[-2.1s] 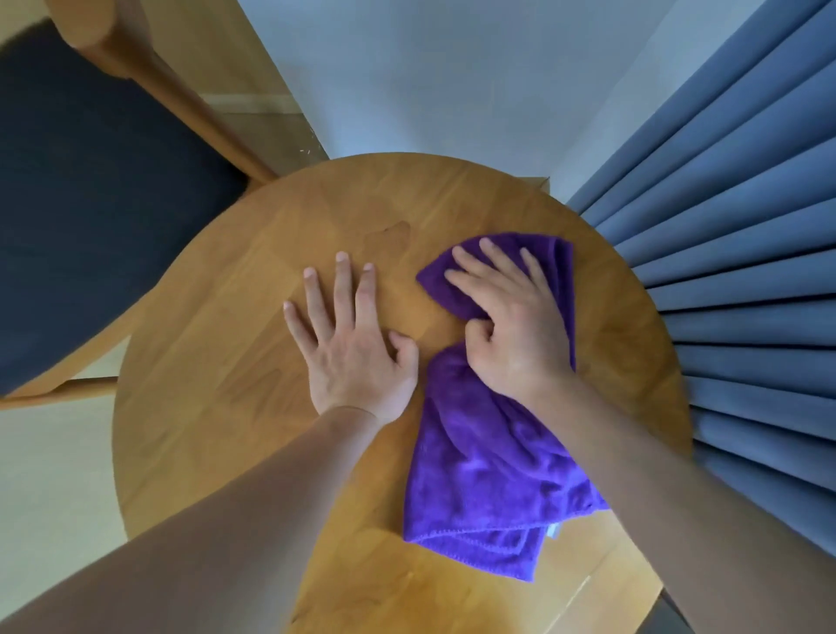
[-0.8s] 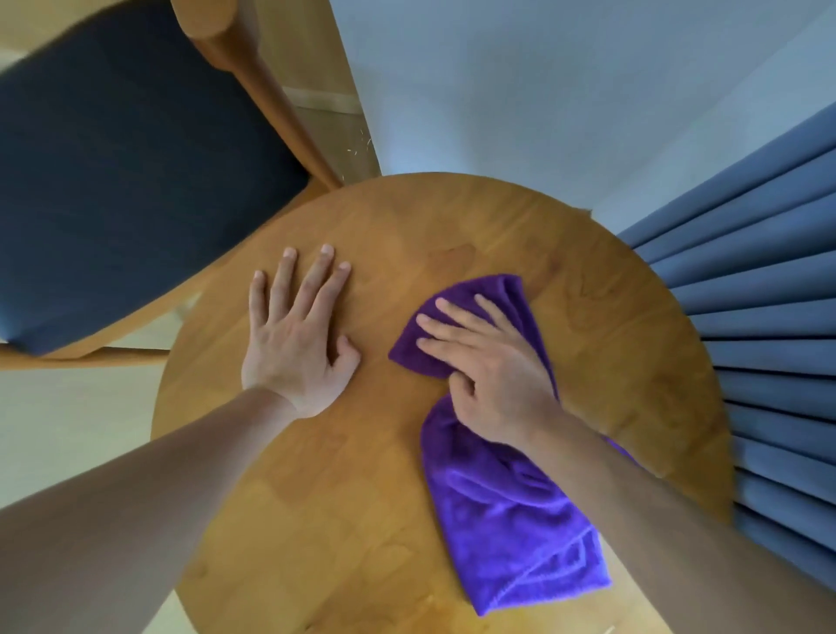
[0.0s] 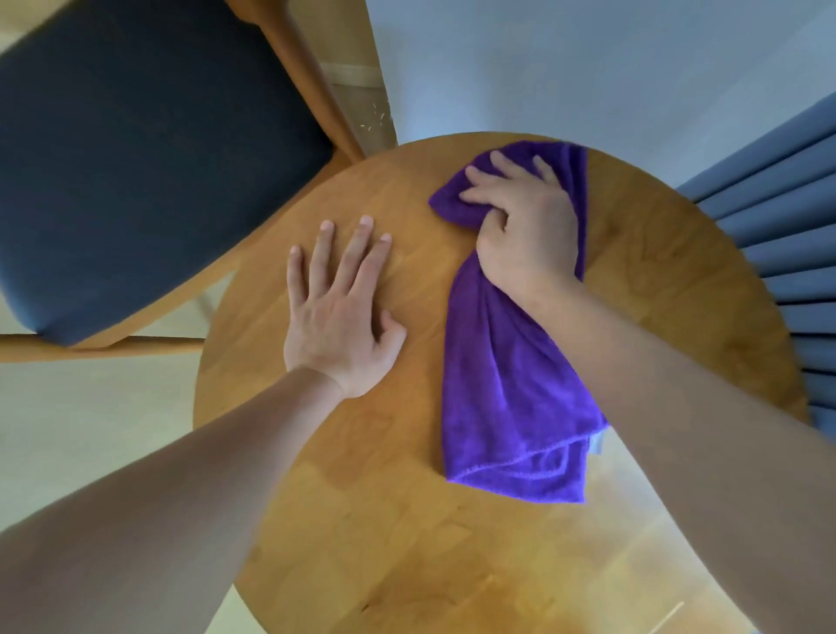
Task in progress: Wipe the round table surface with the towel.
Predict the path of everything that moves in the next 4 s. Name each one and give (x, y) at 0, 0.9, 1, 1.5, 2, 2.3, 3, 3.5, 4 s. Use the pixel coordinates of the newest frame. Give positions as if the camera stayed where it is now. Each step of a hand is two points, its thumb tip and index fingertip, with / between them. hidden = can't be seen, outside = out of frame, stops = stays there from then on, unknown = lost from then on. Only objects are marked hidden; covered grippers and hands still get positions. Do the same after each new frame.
purple towel: (516, 333) (466, 345) (485, 362) (515, 346) (454, 330) (423, 359) (441, 362) (413, 325) (400, 363)
left hand: (386, 306)/(378, 236) (383, 311)/(379, 248) (384, 312)/(380, 250) (373, 349)/(363, 276) (358, 351)/(349, 275) (370, 357)/(346, 279) (332, 332)/(306, 271) (333, 333)/(308, 273) (275, 354)/(260, 289)
right hand: (504, 211)/(464, 198) (409, 239)/(381, 214) (444, 270)/(408, 244) (495, 225)/(467, 198) (388, 218)/(360, 192) (378, 258)/(359, 230) (393, 285)/(369, 225) (353, 233)/(328, 188) (384, 266)/(375, 200)

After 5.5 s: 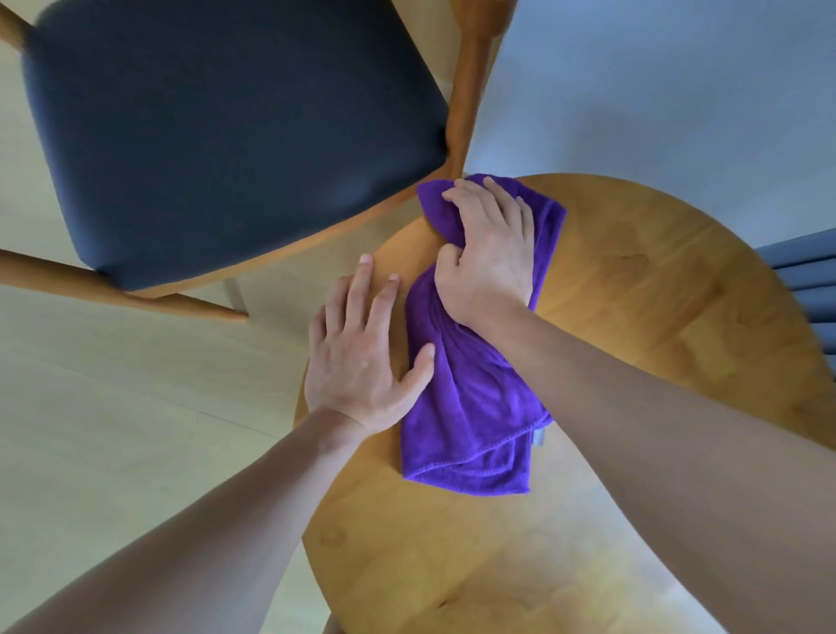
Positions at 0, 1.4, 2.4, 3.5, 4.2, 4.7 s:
purple towel: (477, 346) (452, 310) (474, 271) (426, 461) (436, 439) (413, 469)
left hand: (426, 343)/(390, 284) (452, 256)/(408, 224) (458, 227)/(438, 207) (426, 506)/(348, 456) (405, 538)/(350, 460) (338, 569)/(299, 416)
right hand: (460, 246)/(449, 194) (479, 295)/(523, 247) (508, 231)/(532, 183) (421, 423)/(419, 347) (389, 397)/(390, 320) (354, 463)/(330, 381)

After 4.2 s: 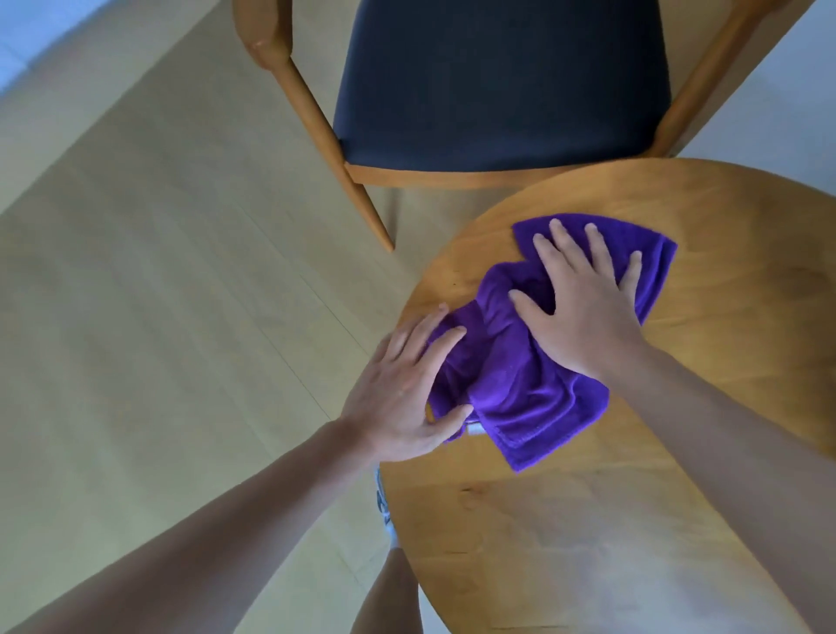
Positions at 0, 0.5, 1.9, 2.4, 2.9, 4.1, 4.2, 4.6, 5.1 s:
purple towel: (536, 342) (503, 358) (459, 477) (470, 485) (480, 527) (493, 558) (491, 566) (560, 620) outside
left hand: (470, 405)/(457, 323) (402, 409)/(435, 274) (384, 423)/(437, 276) (383, 416)/(449, 311) (385, 414)/(451, 311) (390, 451)/(484, 365) (392, 451)/(483, 375) (423, 486)/(491, 378) (429, 508)/(510, 415)
right hand: (514, 288)/(542, 233) (460, 325)/(472, 256) (420, 457)/(410, 379) (407, 477)/(392, 436) (394, 453)/(452, 412) (405, 476)/(470, 442) (400, 516)/(450, 462) (492, 528)/(559, 504) (510, 567)/(567, 526)

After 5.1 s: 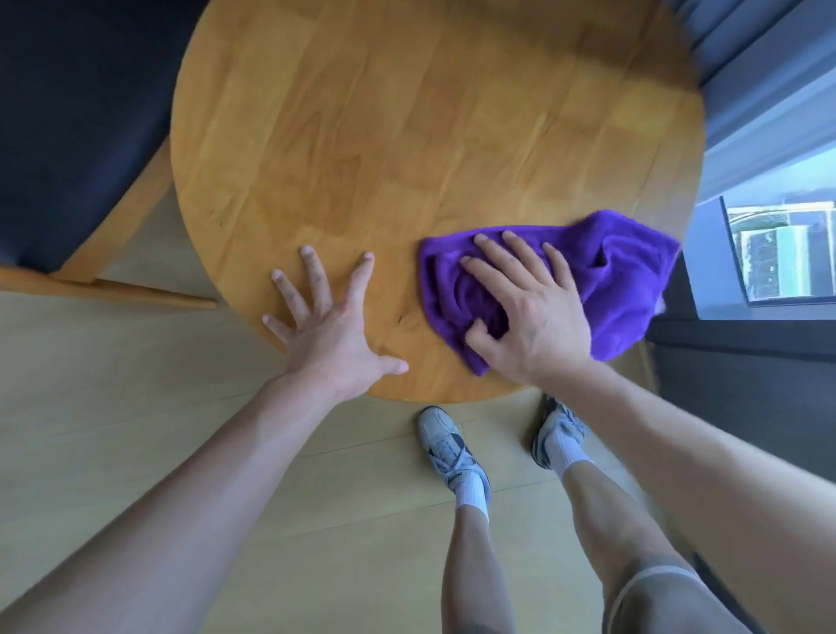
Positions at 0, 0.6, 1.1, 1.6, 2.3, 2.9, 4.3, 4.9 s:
purple towel: (549, 288) (575, 262) (595, 257) (606, 246) (643, 187) (618, 197) (620, 140) (577, 167)
left hand: (407, 366)/(367, 250) (445, 361)/(362, 250) (438, 358)/(426, 250) (449, 358)/(430, 250) (500, 334)/(505, 173) (501, 332)/(504, 167) (503, 335)/(505, 170) (452, 293)/(431, 141)
right hand: (479, 321)/(472, 258) (500, 291)/(498, 227) (539, 300)/(523, 237) (564, 289)/(537, 228) (595, 155)/(623, 112) (587, 245)/(561, 172) (583, 91)/(611, 39) (524, 146)/(525, 87)

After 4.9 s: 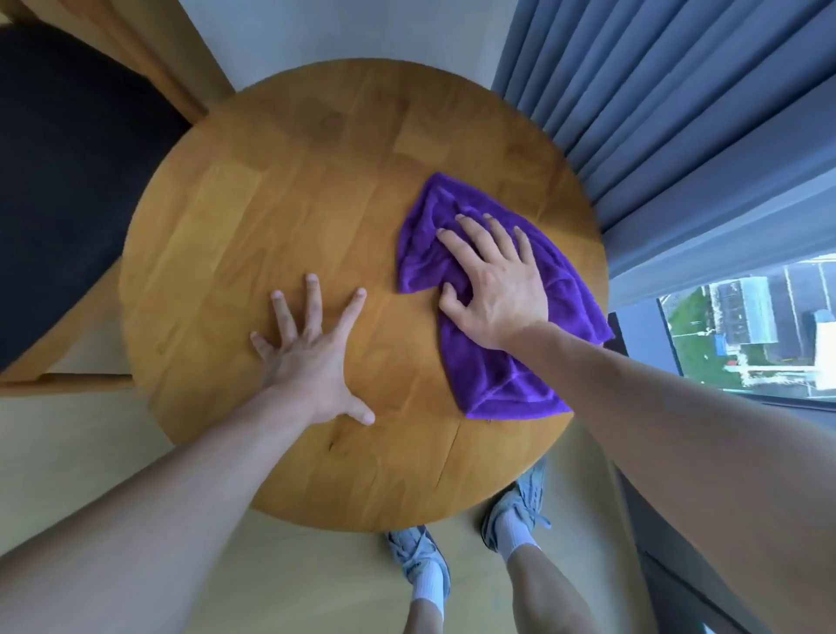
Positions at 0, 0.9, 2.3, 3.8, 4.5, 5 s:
purple towel: (496, 303) (467, 253) (509, 214) (433, 147) (254, 248) (222, 310)
left hand: (379, 422)/(361, 283) (375, 419)/(354, 283) (427, 303)/(393, 182) (350, 283)/(311, 193) (199, 323)/(146, 216) (89, 255)/(129, 205)
right hand: (448, 285)/(449, 232) (436, 219)/(462, 176) (474, 198)/(478, 150) (388, 119)/(392, 79) (219, 255)/(194, 201) (179, 298)/(175, 253)

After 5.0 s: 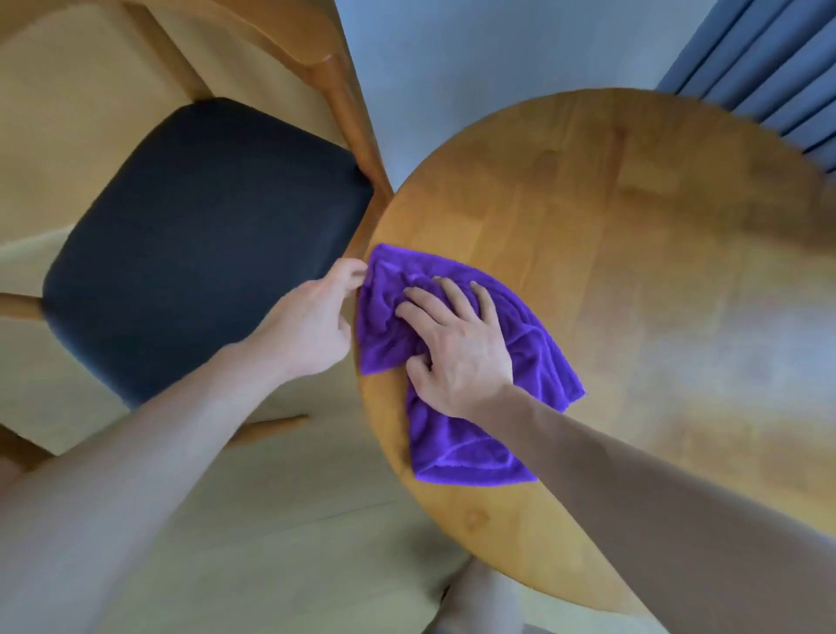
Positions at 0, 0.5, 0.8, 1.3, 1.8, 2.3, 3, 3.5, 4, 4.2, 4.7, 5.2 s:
purple towel: (460, 366) (575, 448) (515, 411) (612, 501) (687, 476) (653, 521) (699, 492) (813, 265) (790, 320) (757, 307) (642, 219) (637, 183)
left hand: (334, 320)/(365, 266) (406, 376)/(409, 291) (398, 369)/(409, 288) (452, 410)/(450, 296) (501, 476)/(575, 339) (502, 478)/(573, 338) (560, 407)/(599, 305) (603, 361)/(676, 250) (606, 362)/(685, 245) (590, 330)/(681, 227) (538, 256)/(606, 126) (530, 258)/(587, 144)
right hand: (420, 357)/(404, 310) (519, 484)/(518, 423) (410, 425)/(444, 369) (533, 571)/(531, 495) (600, 500)/(670, 428) (575, 563)/(632, 481) (604, 492)/(684, 443) (733, 240)/(811, 213) (741, 281)/(796, 267) (739, 244)/(815, 232) (627, 185)/(658, 137) (623, 142)/(664, 98)

